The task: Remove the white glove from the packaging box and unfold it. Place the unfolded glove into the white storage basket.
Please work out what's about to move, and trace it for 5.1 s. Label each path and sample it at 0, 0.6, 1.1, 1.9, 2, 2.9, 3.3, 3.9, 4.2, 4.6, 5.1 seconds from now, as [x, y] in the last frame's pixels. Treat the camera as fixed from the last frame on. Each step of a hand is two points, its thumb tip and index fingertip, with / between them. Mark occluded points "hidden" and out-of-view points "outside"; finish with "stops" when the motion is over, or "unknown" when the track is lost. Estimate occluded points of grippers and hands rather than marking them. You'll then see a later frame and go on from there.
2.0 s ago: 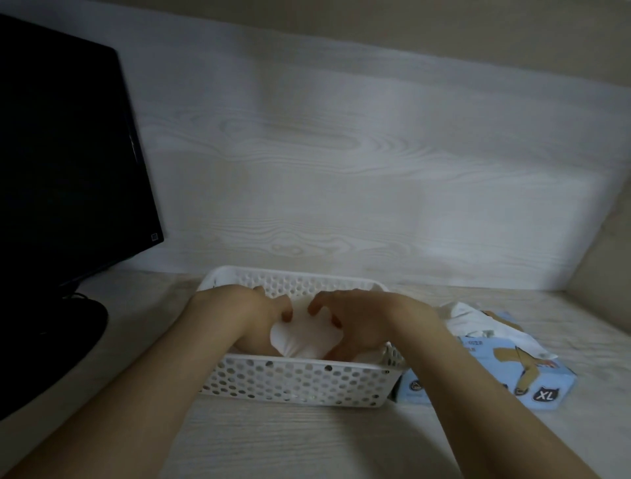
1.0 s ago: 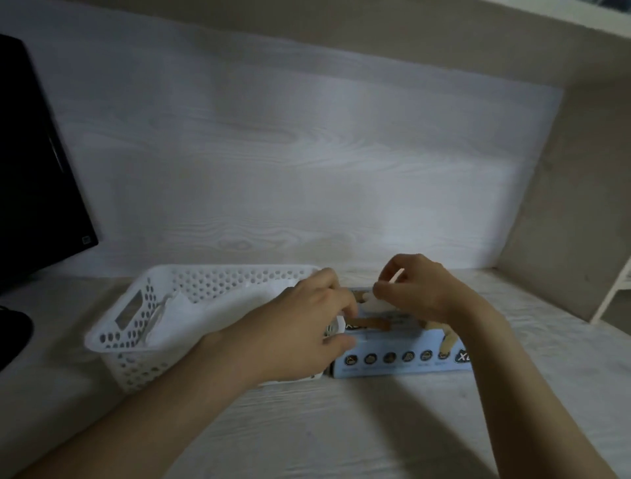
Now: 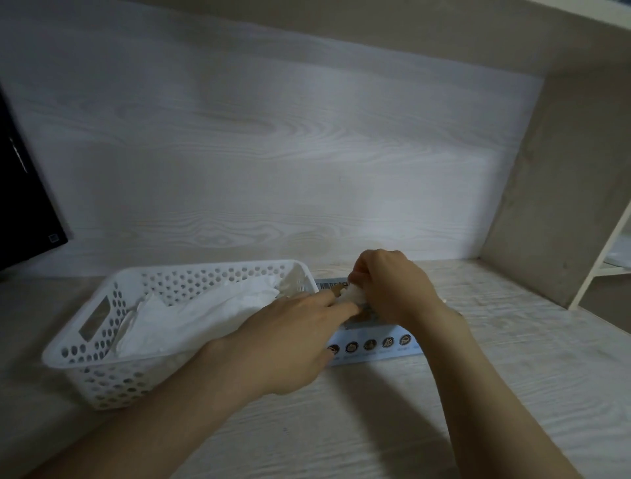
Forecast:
white disposable glove: [352, 294] [345, 296] [351, 286] [380, 244] [377, 238] [317, 293] [303, 296] [297, 282] [297, 288] [293, 304] [252, 296]
left hand: [339, 347]/[363, 308] [343, 345]/[365, 309] [335, 337]/[366, 305] [329, 348]/[361, 307] [335, 351]/[362, 310] [300, 251]/[306, 248] [284, 226]/[291, 234] [265, 213]/[265, 216] [248, 218]/[249, 217] [222, 235]/[224, 239] [181, 253]/[185, 260]
right hand: [354, 272]/[358, 277] [351, 275]/[346, 282] [356, 248]/[367, 276] [421, 200]/[400, 233] [421, 192]/[400, 222] [333, 223]/[306, 247] [321, 250]/[305, 257] [328, 239]/[316, 244] [320, 251]/[314, 252] [303, 269]/[296, 255] [288, 248]/[280, 248]

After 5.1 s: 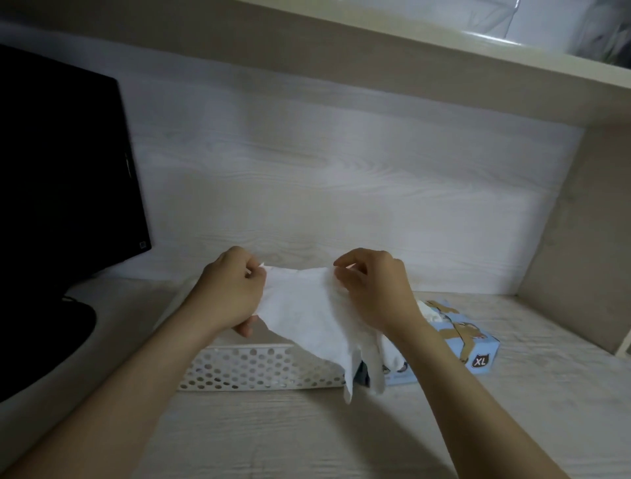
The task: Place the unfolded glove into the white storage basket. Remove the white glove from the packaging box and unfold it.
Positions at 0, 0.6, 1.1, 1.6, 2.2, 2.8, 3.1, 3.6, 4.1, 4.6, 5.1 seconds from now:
white disposable glove: [311, 308] [266, 320] [265, 325] [276, 329] [264, 328] stops
white disposable glove: [430, 312] [430, 312] [430, 312] [430, 312] [414, 318] [399, 323] [400, 328] [401, 330] [418, 313] [445, 290] [400, 339]
left hand: [258, 265]/[259, 271] [202, 303]/[222, 284] [227, 310]/[247, 309] [267, 340]/[263, 311] [373, 336]/[362, 343] [383, 378]/[375, 351] [401, 370]/[374, 350] [391, 379]/[384, 360] [393, 375]/[384, 364] [377, 374]/[396, 357] [358, 292]/[346, 271]
right hand: [343, 268]/[336, 268] [275, 285]/[285, 268] [291, 346]/[273, 305] [298, 344]/[275, 307] [390, 289]/[366, 278] [392, 314]/[401, 315] [399, 311]/[393, 323] [396, 318]/[392, 320] [427, 269]/[423, 278] [473, 250]/[460, 257] [383, 269]/[368, 277]

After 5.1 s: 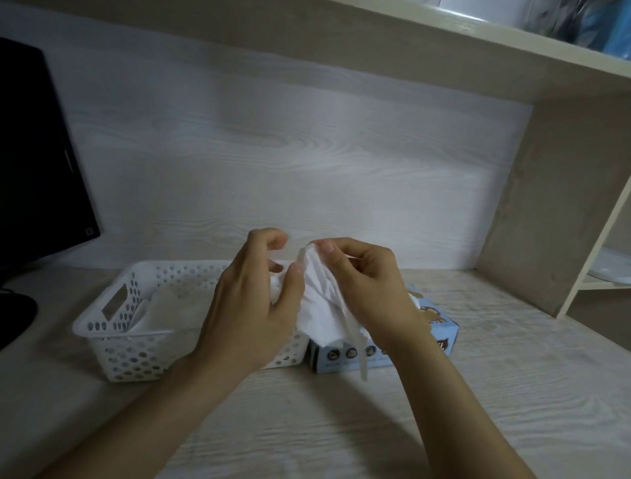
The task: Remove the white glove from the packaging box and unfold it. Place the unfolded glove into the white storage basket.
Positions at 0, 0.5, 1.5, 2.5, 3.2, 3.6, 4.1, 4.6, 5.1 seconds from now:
white disposable glove: [320, 301] [301, 304] [279, 289] [228, 288] [197, 302] [196, 301] [200, 306] [213, 311] [213, 311]
white disposable glove: [390, 297] [390, 297] [390, 297] [390, 297] [390, 297] [390, 297] [390, 297] [390, 297] [353, 297]
left hand: [298, 264]/[288, 245] [272, 258]/[274, 264] [242, 228]/[235, 241] [171, 268]/[203, 258] [147, 301]/[155, 295] [192, 303]/[193, 291] [199, 293]/[181, 284] [300, 294]/[283, 308] [349, 344]/[328, 314]
right hand: [326, 242]/[313, 251] [321, 289]/[304, 258] [325, 255]/[320, 254] [299, 249]/[286, 236] [233, 262]/[237, 257] [211, 320]/[207, 281] [219, 329]/[212, 287] [332, 263]/[317, 259] [355, 297]/[349, 296]

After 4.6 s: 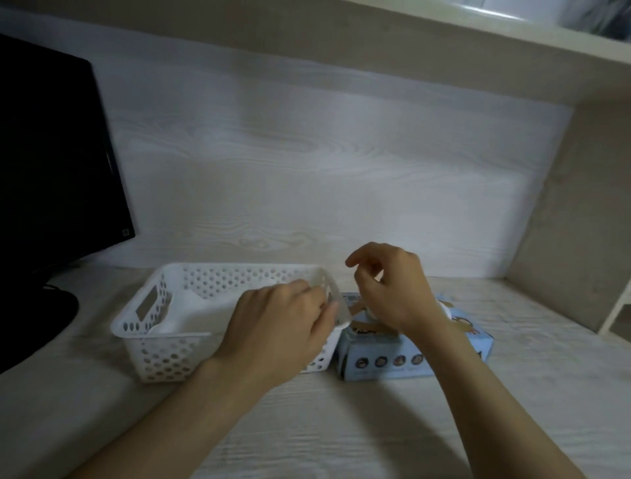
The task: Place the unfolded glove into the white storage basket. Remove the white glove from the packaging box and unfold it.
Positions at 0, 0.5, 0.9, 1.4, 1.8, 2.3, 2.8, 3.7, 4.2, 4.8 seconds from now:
white disposable glove: [444, 310] [385, 305] [381, 303] [391, 289] [429, 255] [381, 300] [351, 322] [349, 315] [322, 313] [256, 299]
left hand: [334, 300]/[314, 313] [381, 353]/[358, 321] [383, 353]/[360, 326] [383, 355]/[376, 320] [379, 362]/[373, 323] [355, 287]/[342, 268] [314, 266]/[317, 272] [317, 242]/[324, 267] [282, 246]/[277, 267] [215, 253]/[196, 256]
right hand: [364, 269]/[348, 265] [385, 305]/[379, 304] [383, 282]/[378, 283] [417, 251]/[407, 256] [484, 234]/[473, 233] [398, 246]/[391, 253] [360, 306]/[349, 256] [379, 282]/[380, 299] [344, 263]/[350, 264] [268, 272]/[284, 264]

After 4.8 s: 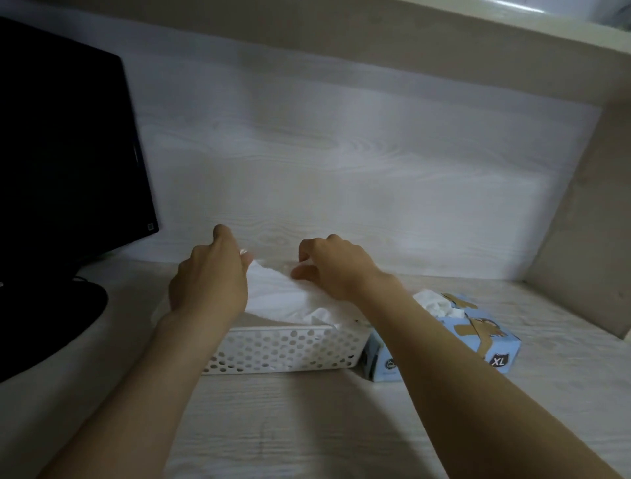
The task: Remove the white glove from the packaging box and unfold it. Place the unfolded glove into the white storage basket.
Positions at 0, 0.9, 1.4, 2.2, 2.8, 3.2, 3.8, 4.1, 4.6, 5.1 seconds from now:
white disposable glove: [286, 296] [276, 309] [316, 320] stops
white disposable glove: [434, 303] [434, 303] [434, 303] [421, 318] [453, 275] [495, 265] [478, 304] [441, 345] [410, 330] [389, 319]
left hand: [243, 250]/[224, 252] [266, 321]/[259, 297] [321, 267]/[318, 275] [405, 340]/[382, 331] [407, 343]/[387, 347] [397, 342]/[394, 342] [388, 305]/[379, 323] [355, 261]/[366, 292] [340, 259]/[352, 265] [326, 254]/[325, 264]
right hand: [292, 270]/[306, 262] [310, 318]/[280, 289] [329, 279]/[314, 268] [403, 297]/[396, 300] [473, 246]/[465, 249] [523, 243]/[510, 243] [460, 243]/[453, 245] [387, 264]/[387, 271] [388, 308]/[370, 277] [405, 283]/[399, 300]

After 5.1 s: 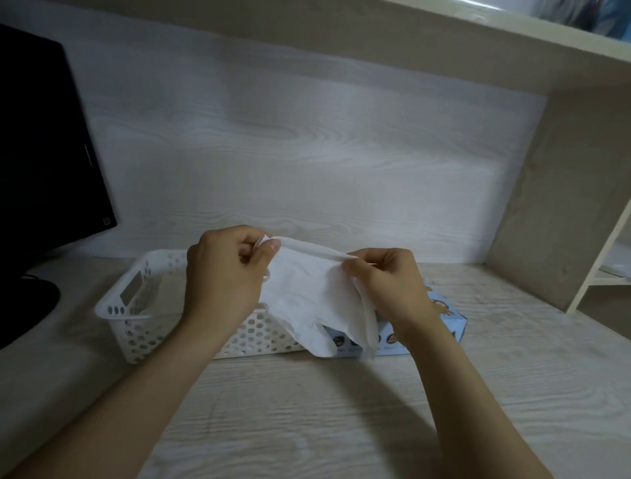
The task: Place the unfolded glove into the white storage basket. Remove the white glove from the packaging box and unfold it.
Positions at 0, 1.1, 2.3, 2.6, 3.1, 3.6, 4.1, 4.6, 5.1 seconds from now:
white disposable glove: [311, 291] [226, 284] [224, 289] [230, 291] [220, 293] stops
white disposable glove: [373, 284] [373, 284] [373, 284] [373, 284] [373, 284] [363, 284] [361, 282] [375, 259] [376, 264]
left hand: [274, 238]/[273, 249] [157, 264]/[169, 229] [207, 316]/[207, 298] [213, 315]/[204, 299] [311, 272]/[296, 293] [343, 303]/[330, 298] [357, 319]/[341, 314] [350, 323]/[355, 311] [362, 316]/[357, 305]
right hand: [355, 265]/[348, 281] [265, 247]/[269, 247] [241, 292]/[264, 278] [247, 296]/[280, 286] [330, 253]/[323, 252] [361, 281]/[357, 280] [364, 261]/[358, 259] [403, 235]/[396, 231] [392, 230]/[389, 223]

